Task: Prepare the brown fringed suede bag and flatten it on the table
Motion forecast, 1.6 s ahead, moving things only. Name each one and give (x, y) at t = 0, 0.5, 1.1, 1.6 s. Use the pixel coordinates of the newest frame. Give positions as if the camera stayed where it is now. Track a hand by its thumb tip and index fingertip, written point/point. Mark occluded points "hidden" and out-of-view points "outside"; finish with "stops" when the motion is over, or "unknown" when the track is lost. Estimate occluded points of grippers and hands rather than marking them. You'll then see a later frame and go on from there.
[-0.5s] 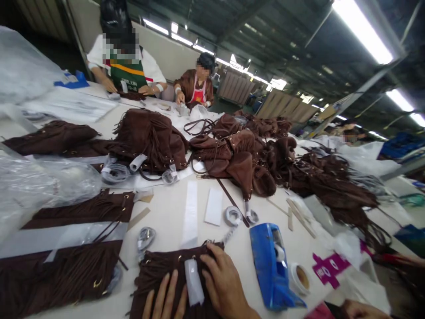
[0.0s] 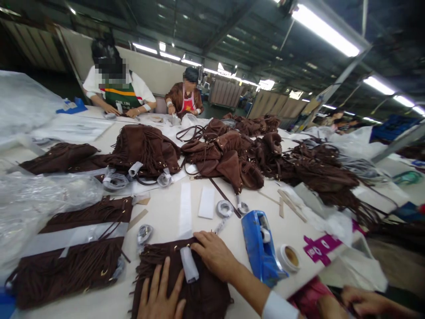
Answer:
brown fringed suede bag: (183, 284) (180, 286) (178, 293) (177, 292)
right hand: (202, 252)/(193, 247) (206, 254)/(199, 247) outside/(179, 313) (206, 314)/(202, 303)

